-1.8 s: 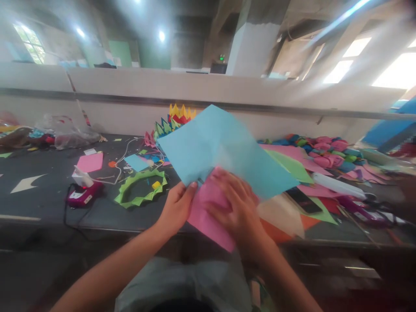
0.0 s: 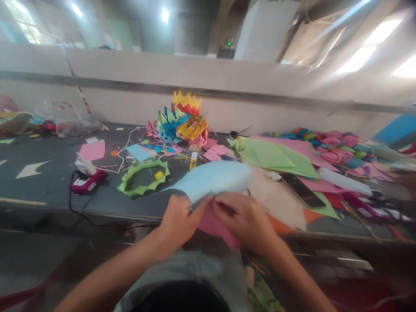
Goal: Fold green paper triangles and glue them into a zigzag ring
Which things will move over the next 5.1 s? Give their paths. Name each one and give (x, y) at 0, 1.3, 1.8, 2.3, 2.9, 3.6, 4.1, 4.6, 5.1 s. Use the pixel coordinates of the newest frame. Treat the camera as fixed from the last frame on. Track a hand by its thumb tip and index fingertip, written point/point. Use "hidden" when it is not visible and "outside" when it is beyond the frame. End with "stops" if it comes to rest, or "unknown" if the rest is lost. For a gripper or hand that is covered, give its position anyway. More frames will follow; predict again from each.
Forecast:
light blue paper sheet: (211, 179) (213, 185) (202, 201) (190, 224) (200, 216) (190, 185) (172, 189) (118, 203) (134, 201)
pink paper sheet: (218, 227) (269, 256) hidden hidden hidden hidden hidden hidden hidden
red and yellow scissors: (235, 202) (235, 202) (235, 202) (235, 202) hidden hidden hidden (220, 195) (246, 185)
left hand: (213, 200)/(203, 212) (198, 189)/(201, 200) (195, 209)/(193, 214) (176, 235)/(176, 237) (191, 244)/(186, 235) (158, 205)/(161, 205) (171, 215)/(168, 214) (133, 216)/(132, 221) (151, 221)/(149, 222)
right hand: (216, 202)/(219, 218) (272, 234)/(266, 238) (265, 256)/(266, 269) (207, 260)/(205, 264) (228, 249)/(222, 242) (222, 217)/(233, 240) (212, 216)/(213, 227) (221, 200)/(222, 191) (247, 192)/(250, 184)

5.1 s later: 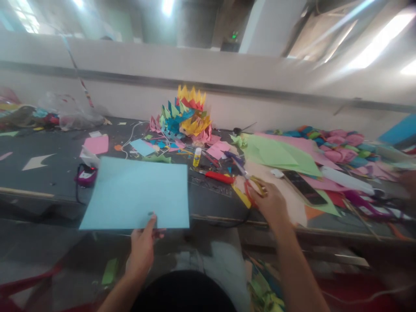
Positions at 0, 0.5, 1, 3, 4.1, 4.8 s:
light blue paper sheet: (140, 194) (158, 192) hidden (184, 192) (190, 174) (196, 178)
red and yellow scissors: (250, 181) (270, 186) (279, 196) stops
red utility knife: (218, 177) (218, 177) (226, 172) (266, 184) stops
blue hot glue gun: (235, 161) (235, 161) (235, 161) (235, 161) (235, 163) (245, 170)
yellow and white glue stick: (197, 157) (197, 157) (197, 157) (199, 157) (194, 149) (194, 149)
left hand: (156, 214)/(154, 215) (169, 210)/(166, 210) unknown
right hand: (251, 188)/(254, 181) (262, 186)/(265, 182) (231, 177)/(228, 169) (196, 166)/(198, 160) (235, 162)/(242, 168) (248, 175)/(250, 175)

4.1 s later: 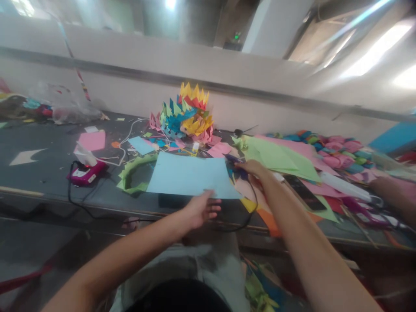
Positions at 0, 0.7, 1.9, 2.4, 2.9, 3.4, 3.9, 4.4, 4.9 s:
light blue paper sheet: (192, 176) (197, 181) (197, 180) (197, 180) (198, 179) (195, 179) (199, 170) stops
blue hot glue gun: (237, 166) (251, 175) (257, 195) (242, 197) (248, 196) (251, 197) (259, 197) (251, 193) (243, 193)
left hand: (223, 195)/(226, 203) (200, 221)/(199, 200) (184, 158)/(185, 150) (197, 202)/(200, 195) (179, 172)/(174, 162) (171, 161)/(167, 150) (177, 152)/(183, 155) (178, 162)/(180, 159) (202, 194)/(203, 194)
right hand: (236, 165)/(243, 171) (250, 179)/(252, 178) (252, 203)/(254, 201) (244, 204)/(244, 198) (249, 205)/(251, 199) (250, 205)/(252, 199) (257, 208)/(259, 203) (251, 202)/(252, 196) (245, 201)/(246, 194)

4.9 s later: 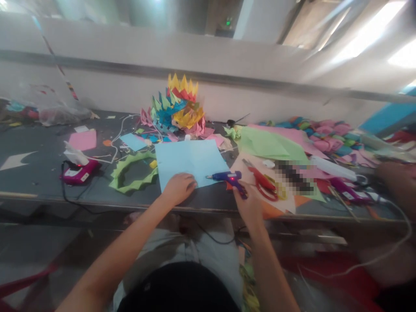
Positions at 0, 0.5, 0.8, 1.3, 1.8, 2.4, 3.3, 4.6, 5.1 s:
left hand: (195, 184)/(196, 184) (192, 184)/(194, 183) (187, 181)/(189, 180) stops

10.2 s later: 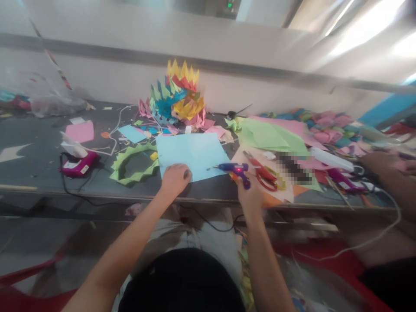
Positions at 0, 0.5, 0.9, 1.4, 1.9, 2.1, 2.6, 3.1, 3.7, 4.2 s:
red utility knife: (261, 169) (261, 169) (261, 169) (261, 169) (268, 167) (263, 177) (221, 186) stops
blue hot glue gun: (236, 170) (256, 150) (248, 149) (246, 151) stops
left hand: (188, 173)/(189, 173) (188, 173)/(189, 173) (188, 173)/(189, 172) (188, 173)/(189, 173) (188, 173)/(189, 173) (189, 173)/(190, 173) (199, 183)/(201, 182) stops
right hand: (242, 178)/(243, 172) (261, 154)/(263, 151) (255, 151)/(255, 151) (259, 168)/(259, 167) (267, 170)/(266, 168) (257, 179)/(253, 170) (226, 194)/(222, 182) (226, 192)/(221, 181) stops

